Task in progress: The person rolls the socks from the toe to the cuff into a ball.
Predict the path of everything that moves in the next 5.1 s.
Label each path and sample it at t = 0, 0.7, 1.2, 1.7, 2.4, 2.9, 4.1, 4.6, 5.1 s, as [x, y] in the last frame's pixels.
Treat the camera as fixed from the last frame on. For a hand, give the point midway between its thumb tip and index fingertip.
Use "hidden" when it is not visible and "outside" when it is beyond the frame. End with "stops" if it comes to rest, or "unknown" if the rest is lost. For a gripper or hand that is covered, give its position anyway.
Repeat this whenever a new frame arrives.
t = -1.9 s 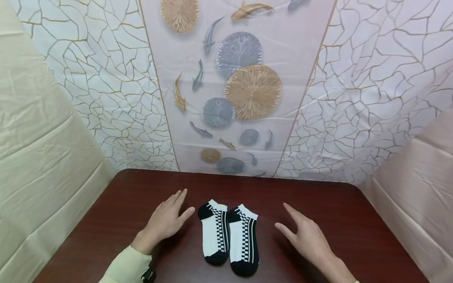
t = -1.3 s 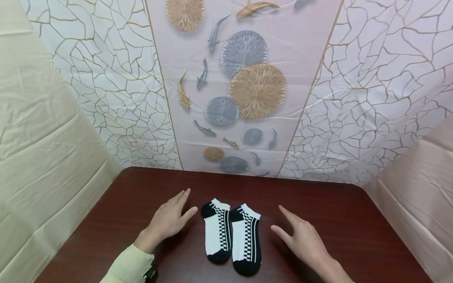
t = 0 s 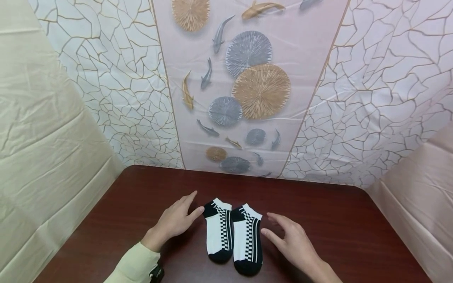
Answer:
left hand: [205, 198] [205, 199] [207, 199] [208, 199] [209, 199] [210, 199] [213, 198] [216, 200] [216, 202]
right hand: [268, 220] [263, 223] [259, 225] [252, 227] [244, 230] [238, 233] [227, 241] [228, 247] [227, 250]

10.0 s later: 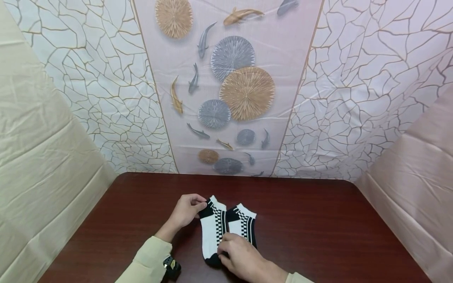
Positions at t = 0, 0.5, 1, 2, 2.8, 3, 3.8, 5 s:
black and white checkered sock: [214, 230] [216, 229] [217, 229] [224, 230] [228, 230] [228, 230] [233, 230] [240, 232]
left hand: [211, 202] [213, 201] [216, 201] [222, 200] [227, 200] [228, 200] [233, 201] [241, 203]
right hand: [224, 255] [226, 255] [228, 255] [233, 255] [237, 256] [238, 256] [242, 257] [248, 258]

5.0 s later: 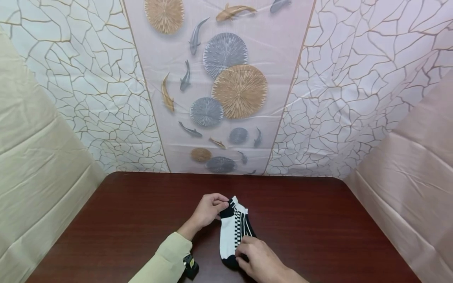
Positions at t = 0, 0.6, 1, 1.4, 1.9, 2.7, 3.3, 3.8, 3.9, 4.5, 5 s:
black and white checkered sock: [233, 231] [235, 231] [235, 230] [237, 228] [239, 229] [240, 231] stops
left hand: [233, 202] [235, 202] [234, 201] [234, 199] [235, 201] [238, 208] stops
right hand: [241, 257] [245, 256] [248, 254] [252, 252] [256, 253] [257, 255] [260, 255] [260, 256] [260, 256] [256, 250] [254, 249]

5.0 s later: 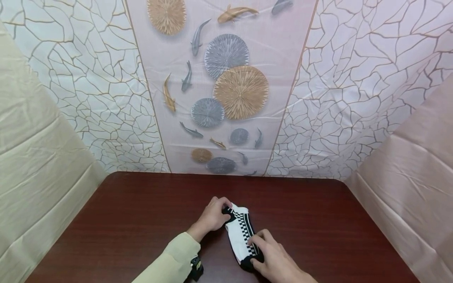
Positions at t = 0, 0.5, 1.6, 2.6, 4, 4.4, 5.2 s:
left hand: [235, 210] [238, 217] [236, 251] [238, 260] [237, 252] [236, 250] [236, 255]
right hand: [254, 250] [249, 250] [247, 250] [245, 248] [240, 254] stops

